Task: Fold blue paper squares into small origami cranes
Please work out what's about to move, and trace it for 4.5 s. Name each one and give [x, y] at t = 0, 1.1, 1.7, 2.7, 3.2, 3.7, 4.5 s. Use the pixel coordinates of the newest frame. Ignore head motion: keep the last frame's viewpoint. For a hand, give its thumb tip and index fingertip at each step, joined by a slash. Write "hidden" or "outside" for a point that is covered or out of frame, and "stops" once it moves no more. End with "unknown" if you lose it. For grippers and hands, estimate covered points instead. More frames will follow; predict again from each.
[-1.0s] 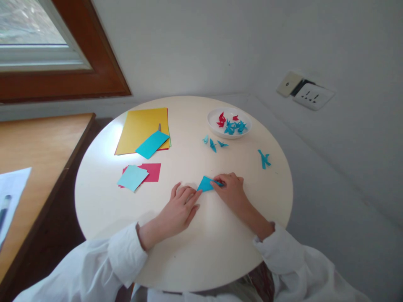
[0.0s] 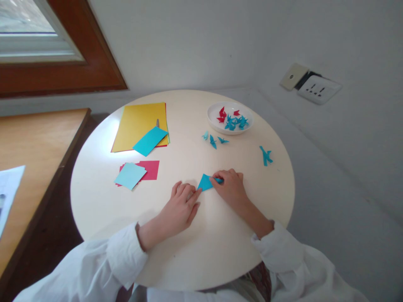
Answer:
folded blue origami paper: [206, 182] [208, 182] [211, 184] [210, 181] [211, 184] [212, 173] [201, 101]
left hand: [196, 204]/[203, 191] [205, 200]/[213, 186] [206, 202]/[213, 188] [200, 197]/[202, 192] [208, 190]/[209, 191] [200, 185]/[210, 173] [191, 116]/[195, 111]
right hand: [211, 178]/[212, 181] [212, 177]/[213, 181] [236, 177]/[231, 175] [223, 192]/[215, 185] [226, 186]/[226, 177] [229, 191]/[229, 177] [212, 106]/[218, 102]

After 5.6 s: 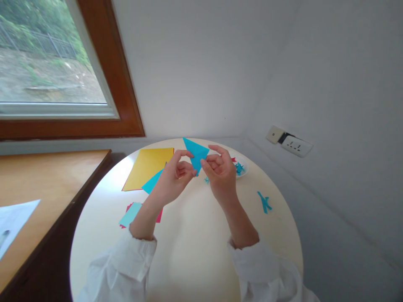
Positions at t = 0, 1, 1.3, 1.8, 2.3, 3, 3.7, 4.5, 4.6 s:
folded blue origami paper: [196, 154] [190, 164] [191, 167] [191, 168] [193, 167] [192, 170] [191, 169] stops
left hand: [199, 171]/[193, 160] [176, 155]/[178, 153] [181, 158]/[181, 161] [176, 154]/[176, 160] [193, 164]/[190, 164] [186, 164]/[177, 172] [180, 169]/[184, 174] [179, 167]/[180, 169] [181, 170]/[181, 167]
right hand: [201, 160]/[208, 147] [195, 167]/[198, 154] [194, 167]/[196, 157] [194, 165]/[199, 172] [192, 166]/[198, 175] [199, 165]/[201, 160] [203, 166]/[195, 167] [204, 172]/[192, 166] [202, 172]/[193, 165]

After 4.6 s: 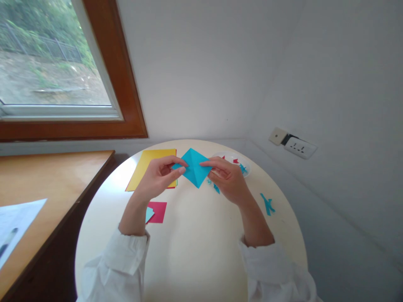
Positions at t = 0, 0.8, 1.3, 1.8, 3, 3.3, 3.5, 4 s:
left hand: [187, 170]/[187, 168] [189, 170]/[190, 170] [199, 167]/[193, 166] [198, 162]/[193, 164] [204, 167]/[197, 172] [203, 169]/[199, 177] [203, 170]/[196, 178] [203, 170]/[195, 179]
right hand: [208, 172]/[199, 165] [201, 171]/[200, 172] [199, 172]/[205, 160] [198, 170]/[202, 154] [200, 163]/[200, 164] [202, 164]/[201, 169] stops

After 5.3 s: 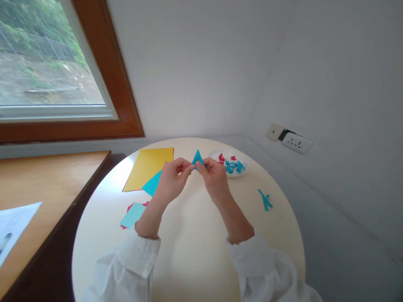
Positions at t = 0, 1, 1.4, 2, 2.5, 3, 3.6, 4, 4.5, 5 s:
folded blue origami paper: [198, 159] [200, 170] [200, 170] [200, 169] [197, 162] [202, 161] [203, 161] [201, 159] [199, 159] [198, 163]
left hand: [196, 165]/[192, 171] [201, 167]/[196, 173] [203, 167]/[197, 173] [202, 166]/[198, 175] [195, 159]/[192, 167] [204, 167]/[199, 171] [204, 170]/[199, 157] [196, 162]/[195, 160] [193, 158]/[192, 161] [195, 167]/[196, 167]
right hand: [196, 162]/[197, 169] [200, 160]/[199, 165] [203, 159]/[201, 162] [201, 159]/[202, 170] [196, 160]/[200, 169] [203, 158]/[203, 164] [207, 156]/[210, 156] [200, 160]/[203, 155] [195, 165]/[199, 155] [199, 165]/[199, 163]

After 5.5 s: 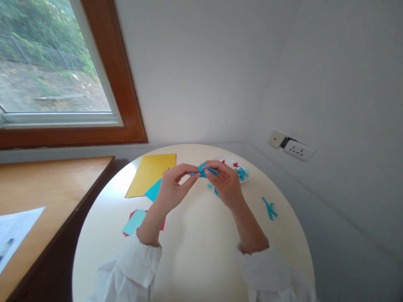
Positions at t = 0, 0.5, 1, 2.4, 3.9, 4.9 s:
folded blue origami paper: [204, 169] [210, 170] [212, 170] [213, 172] [209, 169] [199, 168]
left hand: [200, 174]/[200, 174] [204, 172]/[200, 174] [207, 172]/[199, 172] [207, 171]/[206, 176] [202, 171]/[200, 181] [202, 170]/[195, 156]
right hand: [205, 171]/[203, 170] [211, 166]/[210, 168] [213, 168]/[211, 168] [211, 170]/[209, 167] [207, 170]/[206, 166] [206, 168]/[202, 167]

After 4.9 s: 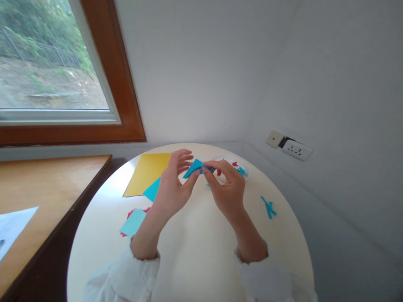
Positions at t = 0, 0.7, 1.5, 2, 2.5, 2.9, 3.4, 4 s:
folded blue origami paper: [197, 167] [193, 169] [190, 170] [185, 172] stops
left hand: [200, 170]/[193, 155] [195, 171]/[197, 168] [191, 173]/[194, 175] [195, 172]/[192, 174] [193, 172]/[190, 175] [198, 170]/[189, 173] stops
right hand: [204, 167]/[201, 166] [203, 169]/[199, 164] [201, 172]/[196, 172] [198, 176]/[196, 173] [199, 175]/[195, 176] [199, 170]/[199, 171] [200, 171]/[199, 170] [199, 173]/[201, 176]

